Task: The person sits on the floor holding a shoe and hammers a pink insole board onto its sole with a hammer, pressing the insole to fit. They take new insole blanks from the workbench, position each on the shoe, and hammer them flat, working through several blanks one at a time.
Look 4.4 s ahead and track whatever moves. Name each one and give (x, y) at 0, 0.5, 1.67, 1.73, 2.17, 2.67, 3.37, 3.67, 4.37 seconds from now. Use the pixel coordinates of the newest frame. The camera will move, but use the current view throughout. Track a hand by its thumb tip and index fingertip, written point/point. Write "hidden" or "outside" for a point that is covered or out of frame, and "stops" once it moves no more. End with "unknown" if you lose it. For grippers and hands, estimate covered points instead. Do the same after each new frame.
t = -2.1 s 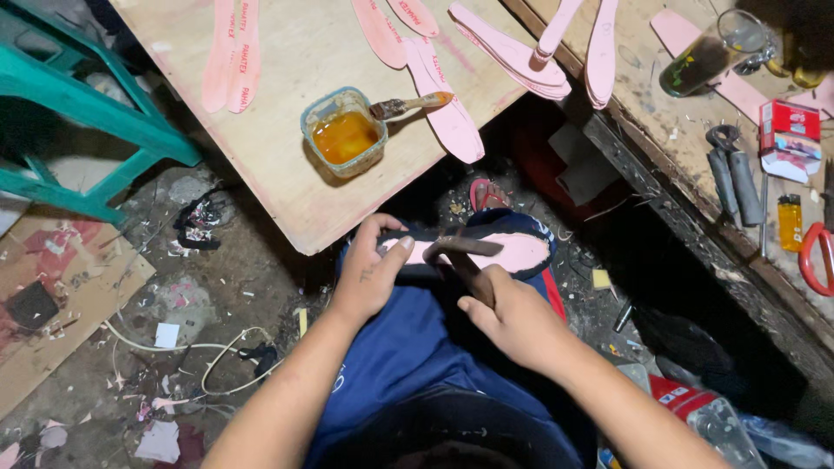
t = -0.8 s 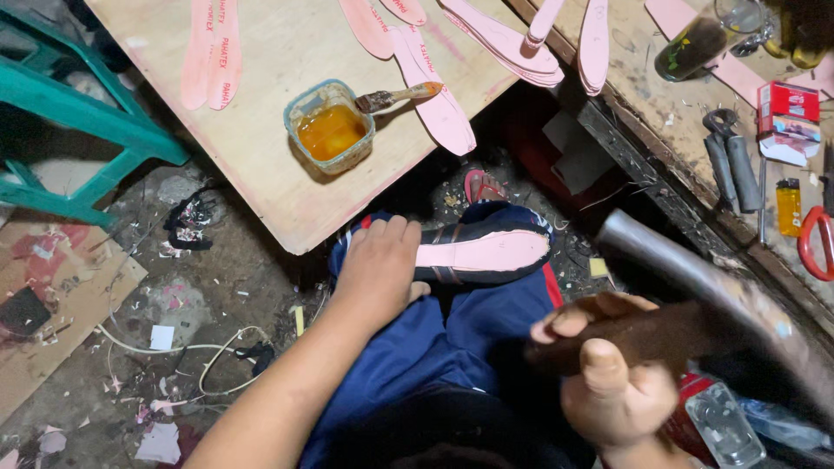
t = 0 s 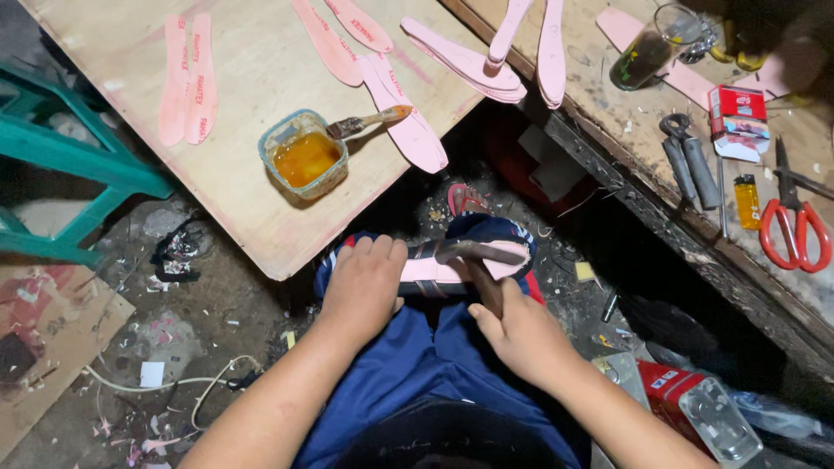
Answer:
cobbler's hammer with wooden handle: (483, 278) (623, 278) (525, 388) stops
black strapped shoe on wooden last: (440, 267) (441, 266) (571, 266) (603, 259) outside hidden hidden hidden hidden
black strapped shoe on wooden last: hidden hidden hidden hidden hidden hidden hidden outside (446, 279)
left hand: (396, 305)/(398, 259) (397, 302)/(399, 260) (532, 363)/(553, 290) (503, 340)/(513, 272) (387, 276)/(386, 258) (392, 273)/(390, 256) (399, 276)/(395, 257) (448, 290)/(441, 260) (394, 320)/(387, 255)
right hand: (479, 317)/(500, 294) (569, 290)/(580, 278) (612, 370)/(579, 310) (668, 356)/(614, 300) outside outside outside outside (552, 264)/(553, 239)

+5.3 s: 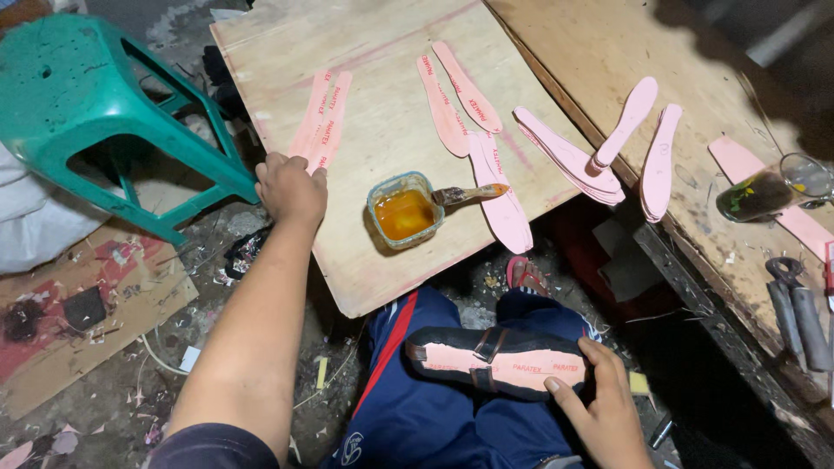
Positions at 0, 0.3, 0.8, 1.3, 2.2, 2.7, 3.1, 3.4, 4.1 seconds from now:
pink insole board with red lettering: (330, 122) (330, 122) (337, 121) (347, 168) (475, 291) (580, 292) (513, 366) (507, 369) (504, 363)
left hand: (324, 169)/(309, 160) (333, 165)/(311, 145) (327, 159)/(295, 133) (332, 210)/(329, 188) (460, 376)/(459, 362) (443, 367)/(439, 325) (439, 385)/(443, 325) (439, 377)/(442, 325) (440, 367)/(443, 327)
right hand: (553, 384)/(586, 342) (551, 384)/(584, 341) (550, 382)/(581, 338) (549, 386)/(583, 342) (496, 419)/(506, 365) (604, 371)/(589, 348) (578, 428)/(567, 394) (570, 424)/(561, 391) (568, 403)/(560, 369)

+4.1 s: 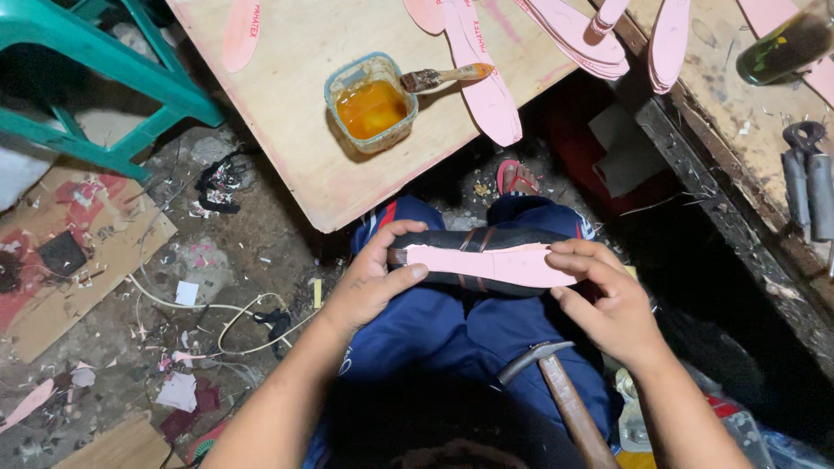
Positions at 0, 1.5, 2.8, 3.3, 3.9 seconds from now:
cobbler's hammer with wooden handle: (563, 393) (563, 393) (526, 288) (524, 295) (560, 296)
pink insole board with red lettering: (493, 264) (490, 263) (488, 252) (488, 249) (478, 249)
left hand: (423, 272)/(423, 232) (418, 256)/(425, 232) (436, 249)/(422, 225) (431, 242)/(420, 216) (431, 242)/(420, 219)
right hand: (558, 296)/(551, 264) (575, 264)/(589, 270) (513, 305)/(529, 282) (510, 313)/(523, 269) (498, 309)/(510, 267)

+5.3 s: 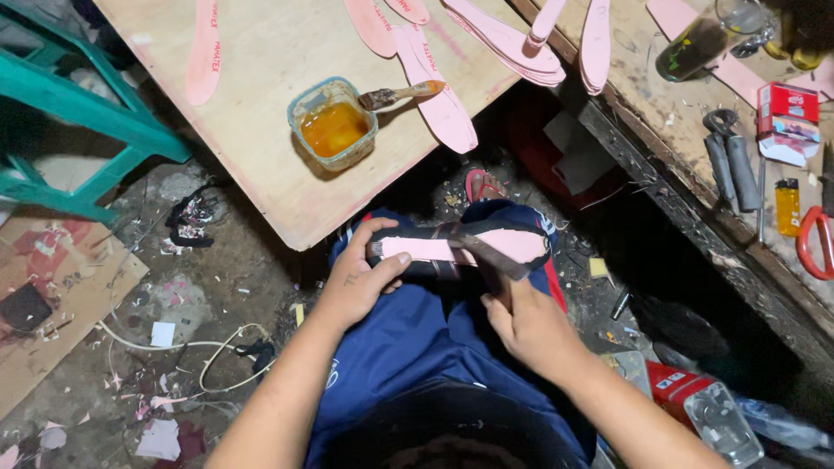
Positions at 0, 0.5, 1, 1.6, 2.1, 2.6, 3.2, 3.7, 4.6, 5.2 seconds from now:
cobbler's hammer with wooden handle: (498, 275) (519, 301) (581, 283) (575, 275) (495, 282) (534, 291) (482, 288) (476, 279) (534, 373) (534, 373)
black strapped shoe on wooden last: (456, 250) (466, 248) (470, 246) (474, 249) (472, 249) (469, 249) (462, 249) (465, 249) (553, 258) outside
pink insole board with red lettering: (456, 248) (468, 244) (476, 245) (478, 249) (477, 248) (473, 245) (465, 246) (466, 248) hidden hidden
left hand: (407, 260)/(398, 225) (430, 265)/(440, 224) (437, 273)/(452, 217) (437, 277)/(455, 219) (438, 277)/(455, 220) (435, 279)/(450, 219) (421, 277)/(413, 225) (420, 282)/(406, 224) (543, 320)/(551, 274) (410, 246)/(399, 217)
right hand: (494, 299)/(511, 260) (498, 316)/(504, 279) (575, 306)/(592, 297) (573, 288)/(578, 287) (492, 302)/(510, 274) (526, 321)/(539, 302) (471, 310)/(488, 277) (466, 321)/(475, 292) (566, 396)/(585, 322) outside

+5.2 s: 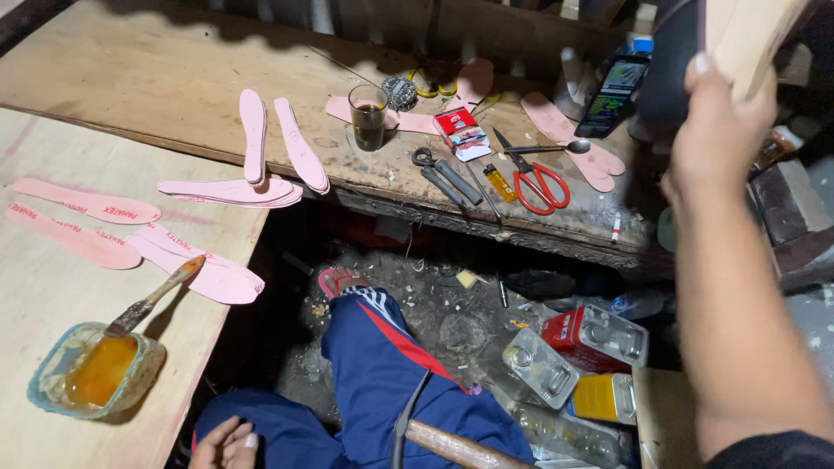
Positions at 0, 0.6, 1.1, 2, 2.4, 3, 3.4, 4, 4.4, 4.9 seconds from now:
black strapped shoe on wooden last: hidden hidden hidden (388, 321) (304, 402) (290, 418) (291, 414) (278, 427) (271, 414) (275, 413)
pink insole board with red lettering: outside outside outside outside outside outside outside (337, 354) (358, 304) (312, 389)
left hand: (259, 412)/(233, 393) (267, 391)/(245, 374) (262, 397)/(245, 383) (356, 420)/(319, 366) outside/(230, 435) outside outside (237, 449)/(235, 438) outside/(201, 438) outside/(207, 435)

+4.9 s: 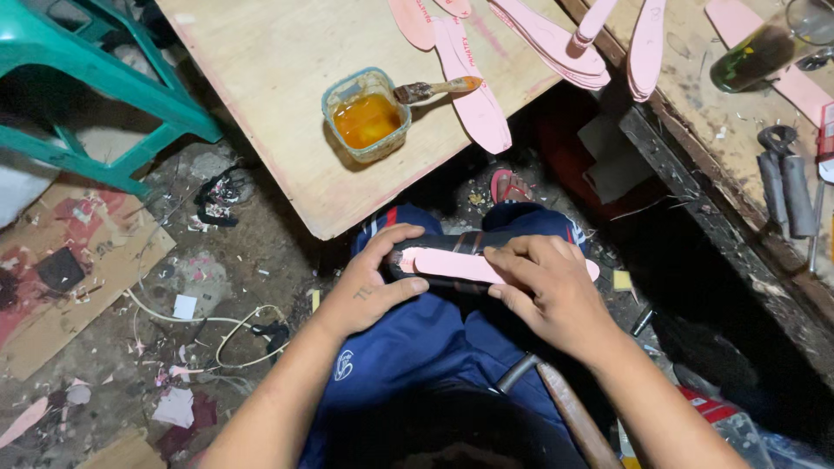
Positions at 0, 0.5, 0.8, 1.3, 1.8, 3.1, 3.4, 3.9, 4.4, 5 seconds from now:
cobbler's hammer with wooden handle: (563, 400) (563, 400) (563, 400) (563, 400) (563, 400) (563, 400) (563, 400) (568, 399) (602, 293) (518, 293)
pink insole board with red lettering: (502, 268) (486, 264) (487, 264) (479, 264) (480, 268) (474, 273) (488, 269) (480, 260) (480, 256) (478, 251)
left hand: (423, 290)/(418, 234) (417, 284)/(415, 236) (415, 276)/(415, 237) (413, 264)/(416, 238) (417, 267)/(419, 240) (462, 271)/(440, 240) (466, 270)/(441, 237) (445, 253)/(395, 216) (432, 236)/(420, 230) (431, 236)/(416, 227)
right hand: (495, 296)/(490, 254) (478, 288)/(469, 254) (477, 289)/(464, 254) (516, 279)/(524, 233) (570, 263)/(574, 265) (487, 282)/(508, 229) (546, 271)/(546, 232) (565, 426)/(589, 422) (584, 315)/(604, 300) (511, 324)/(529, 287)

